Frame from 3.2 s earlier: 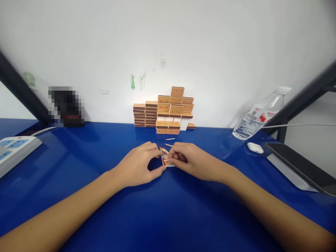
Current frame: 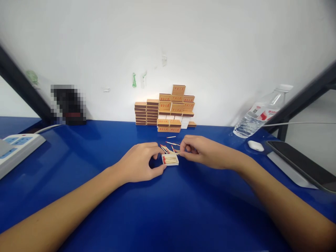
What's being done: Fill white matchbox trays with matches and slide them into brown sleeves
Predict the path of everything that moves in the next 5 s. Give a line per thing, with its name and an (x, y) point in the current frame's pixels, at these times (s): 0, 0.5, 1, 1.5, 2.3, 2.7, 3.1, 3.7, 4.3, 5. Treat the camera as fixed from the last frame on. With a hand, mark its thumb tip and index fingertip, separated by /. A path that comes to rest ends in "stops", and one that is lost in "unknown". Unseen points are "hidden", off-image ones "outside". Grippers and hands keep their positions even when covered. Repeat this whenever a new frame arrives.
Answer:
white matchbox tray: (171, 160) (170, 163) (173, 162) (172, 162) (170, 151) (166, 145) (170, 154) (170, 158) (173, 161) (171, 159)
red-tipped match: (177, 151) (170, 160) hidden hidden hidden hidden hidden hidden hidden hidden
left hand: (165, 165)/(165, 159) (165, 167)/(167, 161) (166, 168)/(168, 162) (165, 167)/(167, 161) (164, 158)/(165, 151) (162, 153)/(161, 148) (164, 160)/(165, 153) (165, 164)/(165, 158) (167, 167)/(167, 160) (165, 164)/(164, 159)
right hand: (180, 152)/(185, 155) (174, 161)/(176, 164) (176, 158)/(175, 159) (177, 153)/(177, 155) (169, 147)/(171, 148) (178, 149)/(180, 151) (174, 149)/(175, 151) (174, 159)/(174, 162) (181, 142)/(182, 143) (184, 144)/(186, 148)

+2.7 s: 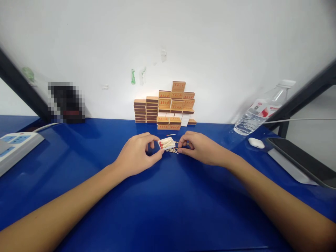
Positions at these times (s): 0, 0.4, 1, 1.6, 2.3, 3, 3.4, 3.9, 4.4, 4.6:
white matchbox tray: (166, 143) (171, 152) (171, 156) (173, 159) (171, 157) (175, 163) (174, 161) (173, 160) (169, 153) (173, 161)
red-tipped match: (170, 140) (170, 140) (170, 140) (170, 140) (170, 140) (170, 140) (170, 140) (169, 141) (168, 148) hidden
left hand: (162, 152)/(162, 147) (164, 158)/(166, 151) (166, 162)/(165, 156) (167, 165)/(167, 158) (165, 162)/(164, 157) (167, 167)/(168, 161) (167, 167)/(168, 160) (167, 165)/(167, 159) (164, 159)/(166, 152) (167, 166)/(166, 161)
right hand: (179, 148)/(180, 149) (174, 147)/(175, 149) (174, 157)/(174, 160) (181, 140)/(182, 141) (184, 142)/(186, 146) (179, 140)/(182, 142) (180, 139)/(182, 143) (175, 141)/(176, 143) (174, 146)/(176, 149) (175, 135)/(174, 135)

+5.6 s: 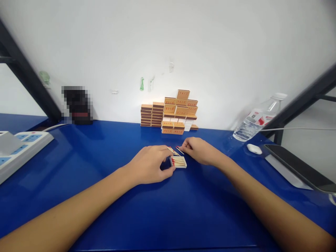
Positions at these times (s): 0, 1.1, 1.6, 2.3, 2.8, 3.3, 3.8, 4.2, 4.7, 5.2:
white matchbox tray: (178, 162) (177, 159) (179, 164) (179, 166) (176, 163) (188, 175) (177, 161) stops
red-tipped match: (180, 147) (176, 153) hidden hidden hidden hidden hidden hidden hidden hidden
red-tipped match: (179, 150) hidden (178, 152) (178, 153) (175, 159) hidden hidden hidden hidden hidden
small bunch of matches: (172, 150) (172, 150) (172, 150) (172, 150) (172, 150) (170, 148) (183, 150) (177, 157) (182, 151) (181, 152)
left hand: (173, 166)/(172, 162) (171, 163)/(168, 161) (173, 169)/(172, 163) (172, 172)/(171, 167) (171, 166)/(168, 164) (180, 182)/(179, 176) (172, 166)/(172, 161) stops
right hand: (180, 147)/(184, 152) (179, 151)/(182, 155) (179, 150)/(183, 153) (179, 154)/(183, 157) (176, 157)/(181, 161) (168, 150)/(177, 153) (186, 149)/(192, 152) (180, 157)/(183, 159) (186, 160)/(189, 161) (183, 159)/(186, 161)

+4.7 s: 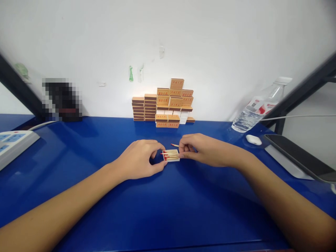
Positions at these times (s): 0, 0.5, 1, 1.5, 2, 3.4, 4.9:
small bunch of matches: (175, 146) (174, 146) (173, 148) (168, 153) hidden hidden hidden
left hand: (165, 161)/(166, 154) (165, 162)/(166, 155) (165, 162)/(165, 156) (165, 163)/(163, 159) (164, 163)/(159, 161) (163, 159)/(163, 153) (164, 159)/(165, 152)
right hand: (180, 155)/(183, 156) (176, 154)/(180, 156) (175, 153)/(177, 156) (170, 156)/(173, 158) (168, 153)/(171, 156) (176, 149)/(178, 154) (176, 148)/(176, 148)

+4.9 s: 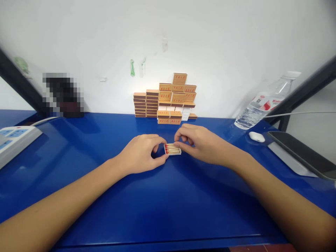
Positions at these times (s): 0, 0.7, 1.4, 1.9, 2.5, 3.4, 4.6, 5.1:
white matchbox tray: (173, 149) (169, 142) (163, 131) (164, 130) (165, 128) (165, 129) hidden hidden
brown matchbox sleeve: (193, 116) (192, 116) (193, 111) (178, 125) (180, 126) (181, 126) (165, 125) (137, 88)
left hand: (166, 156)/(167, 149) (162, 149)/(163, 142) (159, 138)/(158, 133) (161, 137)/(161, 128) (161, 135)/(160, 126) (160, 137)/(160, 129) (158, 131)/(158, 118) (132, 92)/(132, 87)
right hand: (178, 145)/(178, 145) (193, 116)/(198, 121) (200, 111)/(204, 116) (182, 125)/(187, 130) (183, 120)/(188, 132) (183, 119)/(187, 129) (170, 135)/(167, 116) (171, 136)/(166, 126)

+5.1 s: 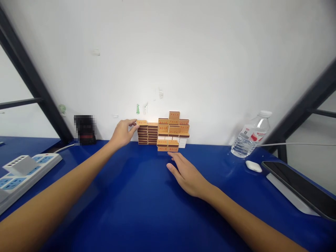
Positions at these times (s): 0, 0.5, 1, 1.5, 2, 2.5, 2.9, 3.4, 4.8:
left hand: (137, 125)/(138, 121) (140, 127)/(136, 125) (153, 167)/(142, 170) (153, 169)/(143, 172) (153, 168)/(144, 172) (153, 163)/(152, 165) (150, 156)/(153, 159) (144, 156)/(145, 155) (156, 132)/(149, 127)
right hand: (168, 165)/(165, 154) (169, 164)/(165, 164) (179, 163)/(180, 165) (179, 164)/(180, 168) (179, 164)/(180, 167) (184, 157)/(184, 157) (184, 157)/(184, 158) (181, 159)/(182, 161) (178, 160)/(178, 162)

